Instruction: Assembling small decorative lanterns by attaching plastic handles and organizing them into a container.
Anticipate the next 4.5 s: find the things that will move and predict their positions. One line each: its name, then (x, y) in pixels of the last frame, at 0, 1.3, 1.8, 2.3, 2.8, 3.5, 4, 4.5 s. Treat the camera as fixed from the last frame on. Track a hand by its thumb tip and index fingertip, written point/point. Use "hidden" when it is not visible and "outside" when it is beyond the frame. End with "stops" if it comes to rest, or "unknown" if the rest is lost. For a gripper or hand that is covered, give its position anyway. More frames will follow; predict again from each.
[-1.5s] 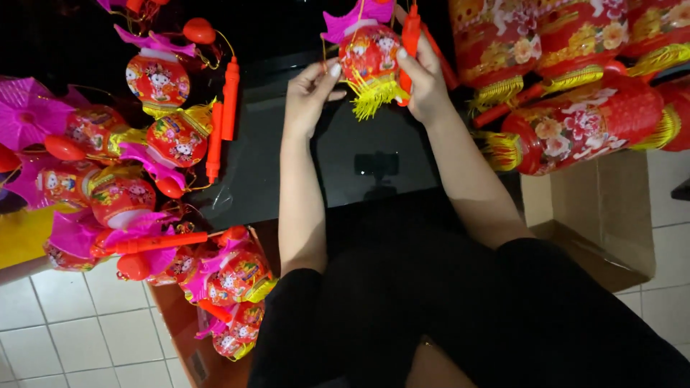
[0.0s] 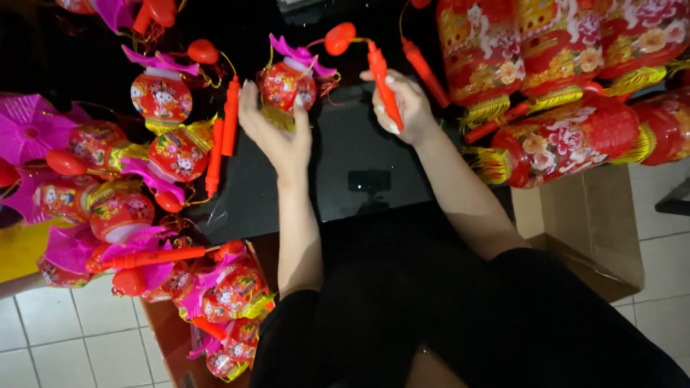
small round red lantern with magenta canopy: (287, 84) (250, 112) stops
red plastic lantern handle: (385, 86) (365, 86) (363, 82) (368, 78) (368, 86) (363, 102) (359, 96) (363, 103)
left hand: (297, 100)/(255, 86) (347, 76)/(352, 60) (339, 75)/(342, 60) (342, 73)/(346, 62) (337, 72)/(345, 63) (344, 73)/(357, 82) (332, 67)/(354, 66) (338, 68)/(356, 78)
right hand: (388, 78)/(363, 77) (377, 85)/(373, 106) (383, 82)/(382, 105) (390, 83)/(390, 85) (376, 95)/(387, 83) (359, 102)/(357, 106) (351, 114)/(355, 91) (357, 120)/(362, 102)

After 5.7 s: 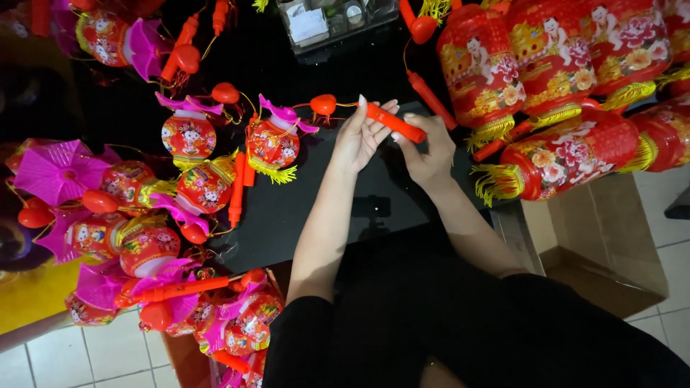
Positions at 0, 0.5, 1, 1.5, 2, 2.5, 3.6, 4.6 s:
red plastic lantern handle: (395, 123) (379, 141) (415, 147) (386, 137) (384, 89) (380, 117) (357, 124) (363, 116)
blue and white battery: hidden (357, 116) (354, 124) (365, 119) (371, 82) hidden hidden hidden
left hand: (363, 100)/(379, 105) (343, 94)/(363, 108) (342, 98)/(359, 102) (341, 94)/(363, 97) (351, 96)/(362, 100) (342, 98)/(351, 94) (331, 101)/(335, 93) (340, 100)/(338, 87)
right hand: (395, 133)/(408, 120) (382, 151)/(378, 136) (418, 128)/(424, 106) (365, 129)/(367, 108) (381, 88)/(390, 86) (379, 129)/(380, 119) (373, 142)/(372, 129) (379, 131)/(375, 116)

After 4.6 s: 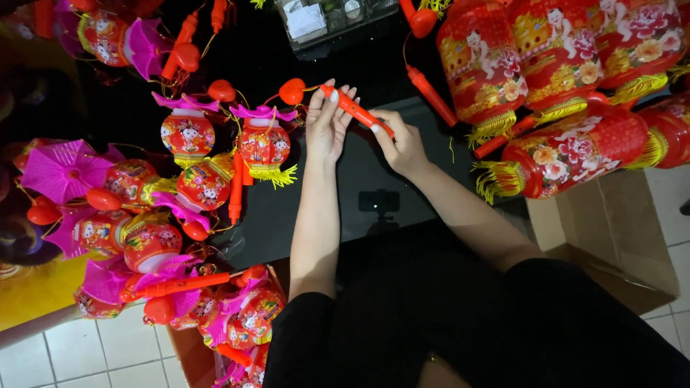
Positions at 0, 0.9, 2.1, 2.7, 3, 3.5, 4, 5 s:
small round red lantern with magenta canopy: (264, 144) (264, 144) (264, 144) (264, 144) (264, 144) (264, 144) (264, 144) (315, 131)
red plastic lantern handle: (358, 112) (364, 110) (366, 115) (367, 114) (368, 114) (374, 115) (375, 113) (413, 142)
left hand: (336, 96)/(333, 83) (343, 99)/(342, 80) (346, 101)/(347, 86) (348, 104)/(343, 89) (351, 106)/(345, 92) (356, 108)/(352, 92) (361, 108)/(357, 92) (398, 170)/(398, 132)
right hand: (374, 128)/(370, 113) (378, 120)/(378, 112) (373, 127)/(377, 122) (370, 131)/(375, 111) (380, 123)/(376, 121) (373, 127)/(379, 112) (375, 125)/(379, 111) (411, 153)/(407, 149)

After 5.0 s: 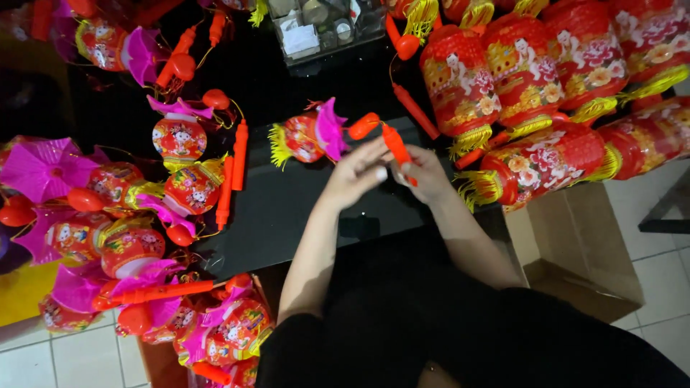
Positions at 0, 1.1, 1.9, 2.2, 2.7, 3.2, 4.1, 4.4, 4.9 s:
small round red lantern with magenta canopy: (309, 136) (358, 185) (375, 190) (375, 186) (372, 196) (367, 180) (316, 178) (307, 161) (289, 167)
red plastic lantern handle: (399, 153) (407, 166) (427, 198) (417, 192) (418, 196) (411, 155) (388, 137) (385, 136) (372, 139)
left hand: (387, 175)/(387, 140) (342, 192)/(341, 175) (383, 222)/(358, 172) (376, 207)/(362, 171) (366, 224)/(359, 211) (367, 202)/(357, 175) (326, 178)/(300, 166) (345, 173)/(322, 159) (359, 137)/(362, 120)
right hand: (398, 162)/(394, 159) (406, 159)/(388, 168) (407, 199)/(402, 177) (405, 194)/(400, 170) (424, 219)/(406, 205) (398, 179)/(398, 171) (393, 146)/(389, 136) (395, 140)/(386, 133) (376, 154)/(377, 135)

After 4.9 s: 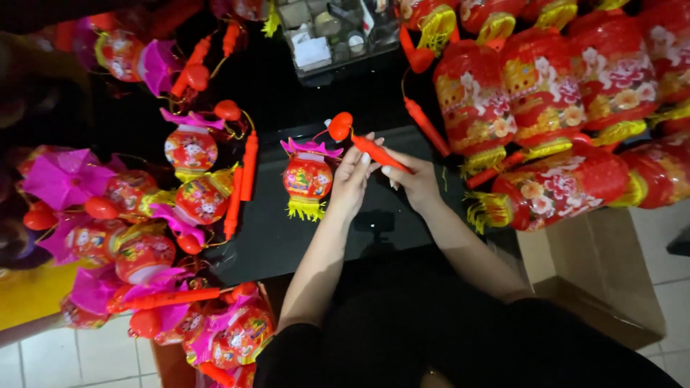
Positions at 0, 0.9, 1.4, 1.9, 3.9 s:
small round red lantern with magenta canopy: (307, 176) (307, 176) (307, 176) (307, 176) (269, 308)
red plastic lantern handle: (381, 155) (371, 167) (371, 166) (364, 164) (280, 265)
left hand: (367, 154)/(372, 136) (352, 163)/(352, 149) (352, 161)/(352, 148) (342, 158)/(342, 146) (280, 336)/(248, 313)
right hand: (384, 169)/(387, 150) (389, 176)/(388, 181) (391, 174)/(391, 178) (384, 178)/(391, 166) (295, 281)/(272, 258)

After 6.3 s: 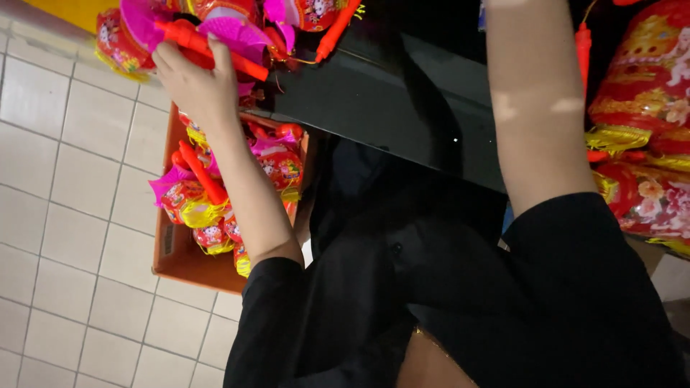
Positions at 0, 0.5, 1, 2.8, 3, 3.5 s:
small round red lantern with magenta canopy: hidden hidden (514, 77) (491, 153) (485, 95) (477, 92)
small round red lantern with magenta canopy: (229, 9) outside outside outside stops
left hand: (206, 40)/(185, 47) outside outside unknown

